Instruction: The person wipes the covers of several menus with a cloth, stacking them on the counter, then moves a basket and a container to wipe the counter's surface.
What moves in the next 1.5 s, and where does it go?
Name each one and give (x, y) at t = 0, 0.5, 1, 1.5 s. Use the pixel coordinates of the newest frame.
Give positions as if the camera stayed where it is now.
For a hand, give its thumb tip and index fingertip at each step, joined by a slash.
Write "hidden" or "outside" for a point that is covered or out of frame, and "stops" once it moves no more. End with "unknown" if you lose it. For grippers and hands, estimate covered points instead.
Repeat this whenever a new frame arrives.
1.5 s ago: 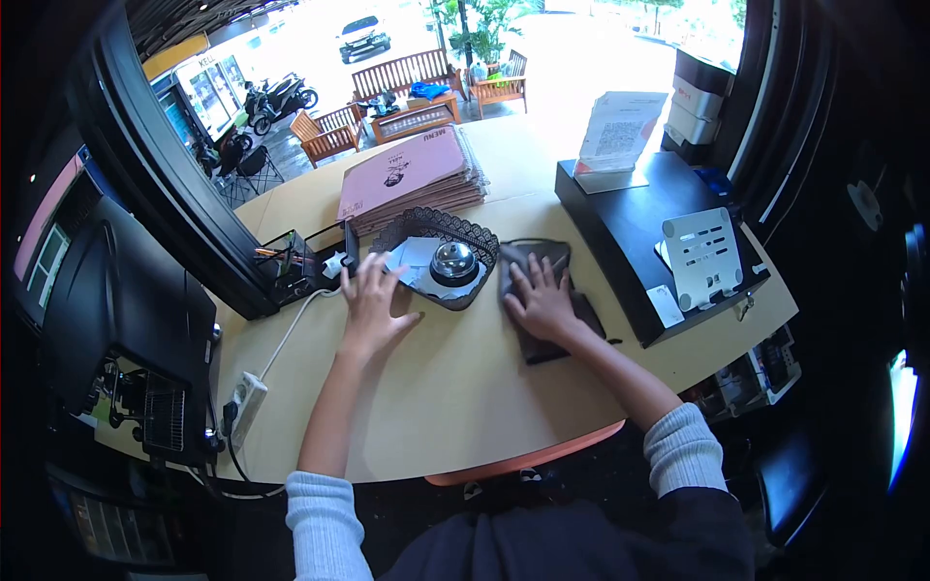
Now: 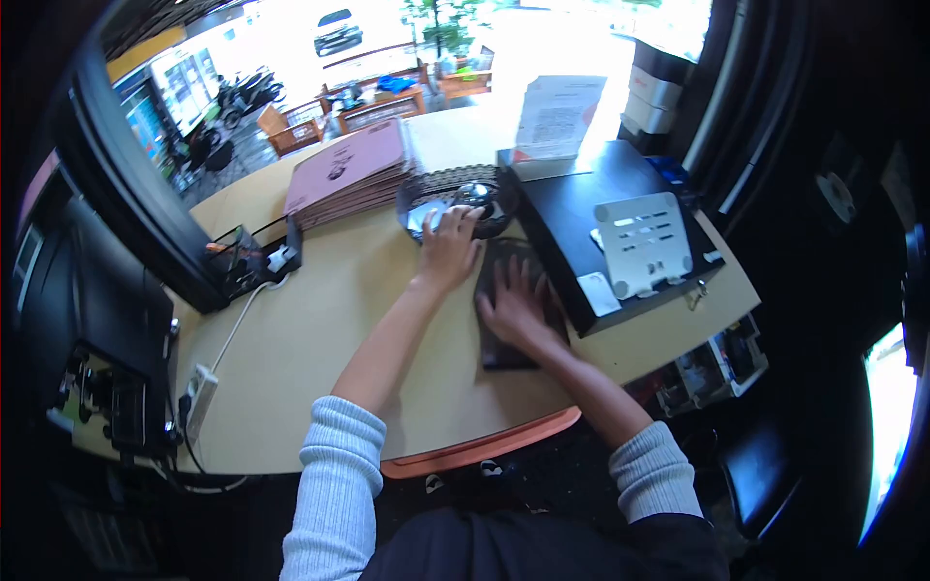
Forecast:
dark gray cloth: (517, 305) (434, 316) (260, 417) (456, 396)
left hand: (478, 244)/(477, 210) (306, 386)/(288, 366) (214, 482)/(195, 474) (244, 463)/(226, 450)
right hand: (481, 296)/(503, 262) (403, 328)/(389, 297) (242, 443)/(222, 421) (421, 393)/(431, 353)

